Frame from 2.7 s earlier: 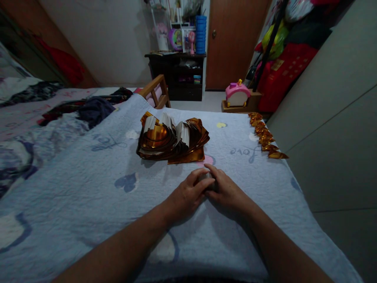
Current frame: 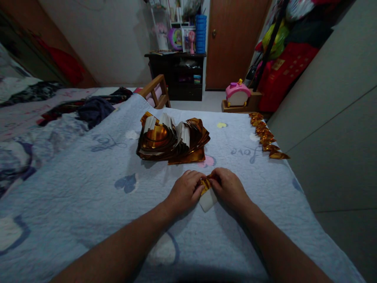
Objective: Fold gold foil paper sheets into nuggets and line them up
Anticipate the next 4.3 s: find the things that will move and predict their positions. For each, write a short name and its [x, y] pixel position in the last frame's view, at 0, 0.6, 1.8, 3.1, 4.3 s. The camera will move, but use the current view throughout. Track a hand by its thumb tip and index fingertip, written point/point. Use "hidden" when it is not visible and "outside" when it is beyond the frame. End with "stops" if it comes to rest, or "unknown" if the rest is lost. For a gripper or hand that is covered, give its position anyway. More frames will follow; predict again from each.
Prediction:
left hand: [203, 186]/[207, 182] [209, 188]/[212, 188] stops

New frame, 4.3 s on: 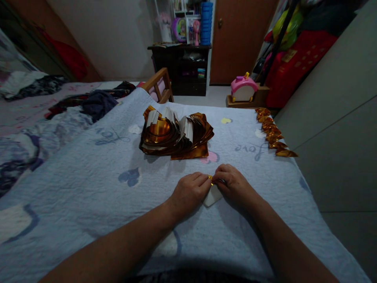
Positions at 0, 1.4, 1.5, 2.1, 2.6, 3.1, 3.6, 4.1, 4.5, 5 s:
left hand: [212, 186]/[212, 183] [212, 186]/[212, 184] [212, 187]/[213, 184] [211, 187]/[213, 184] [212, 188]/[212, 184] [211, 188]/[213, 185] [212, 188]/[213, 184] [212, 185]/[215, 181] [207, 184]/[212, 176] [208, 182]/[213, 178]
right hand: [216, 181]/[212, 184] [215, 181]/[212, 184] [215, 179]/[212, 182] [215, 184]/[212, 186] [215, 195]/[216, 188] [220, 197]/[216, 189] [228, 194]/[226, 192] [218, 178]/[221, 181] [216, 177]/[217, 180] [215, 176]/[215, 175]

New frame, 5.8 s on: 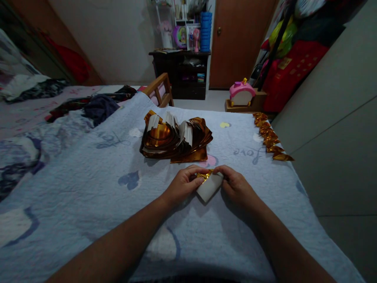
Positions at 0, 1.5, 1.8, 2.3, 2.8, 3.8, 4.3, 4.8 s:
left hand: [206, 180]/[210, 173] [201, 186]/[212, 177] [202, 186]/[213, 177] [202, 186]/[209, 177] [201, 186]/[208, 178] [200, 186]/[201, 188] stops
right hand: [223, 183]/[213, 175] [205, 190]/[202, 192] [207, 189]/[206, 192] [206, 187]/[206, 190] stops

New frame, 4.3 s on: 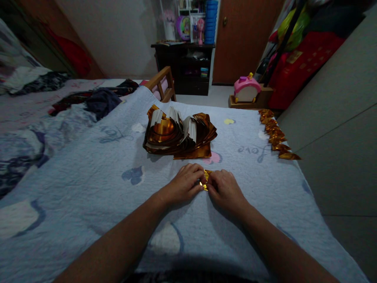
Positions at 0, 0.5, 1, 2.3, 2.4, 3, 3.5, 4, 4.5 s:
partly folded gold foil paper: [205, 180] [205, 180] [205, 180] [208, 181] [208, 180] [208, 181] [207, 180] [214, 171] [214, 178]
left hand: [203, 187]/[205, 184] [203, 185]/[204, 184] [202, 184]/[204, 184] [204, 185]/[204, 185] [204, 186]/[205, 185] [200, 186]/[204, 183] [202, 187]/[210, 182] [211, 180]/[209, 173] [206, 173]/[203, 167]
right hand: [209, 183]/[209, 186] [209, 183]/[207, 185] [209, 185]/[208, 184] [211, 186]/[213, 176] [214, 187]/[215, 176] [219, 178]/[219, 177] [220, 176]/[221, 174] [212, 179]/[219, 163] [213, 180]/[217, 168]

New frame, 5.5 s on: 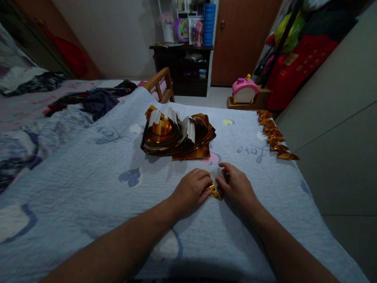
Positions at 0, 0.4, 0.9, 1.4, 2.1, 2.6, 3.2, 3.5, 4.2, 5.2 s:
left hand: [213, 190]/[213, 188] [213, 191]/[216, 186] [215, 194]/[216, 193] [215, 196]/[218, 194] stops
right hand: [219, 178]/[218, 165] [218, 173]/[213, 165] [217, 171]/[214, 173] [220, 175]/[216, 177] [217, 178]/[211, 179] [217, 180]/[211, 182] stops

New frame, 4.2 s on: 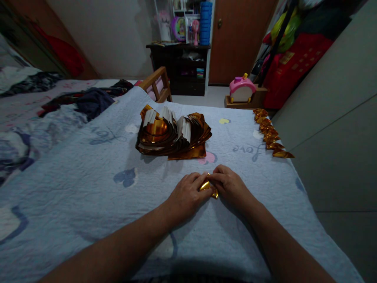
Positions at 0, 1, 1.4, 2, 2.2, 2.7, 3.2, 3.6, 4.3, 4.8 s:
partly folded gold foil paper: [210, 186] [209, 186] [210, 185] [211, 185] [211, 185] [211, 185] [212, 185] [211, 185] [216, 183] [208, 173]
left hand: [209, 195]/[214, 190] [210, 195]/[215, 190] [209, 194]/[216, 189] [208, 195]/[216, 188] [208, 194]/[216, 188] [208, 194]/[216, 188] [207, 195]/[215, 189] [212, 201]/[217, 190] [210, 192]/[219, 183] [209, 190]/[208, 181]
right hand: [212, 180]/[206, 183] [212, 180]/[207, 183] [216, 180]/[207, 179] [214, 183]/[207, 182] [214, 183]/[207, 181] [220, 183]/[209, 180] [230, 179]/[220, 183] [217, 175]/[216, 178] [224, 180]/[217, 183] [217, 177]/[210, 176]

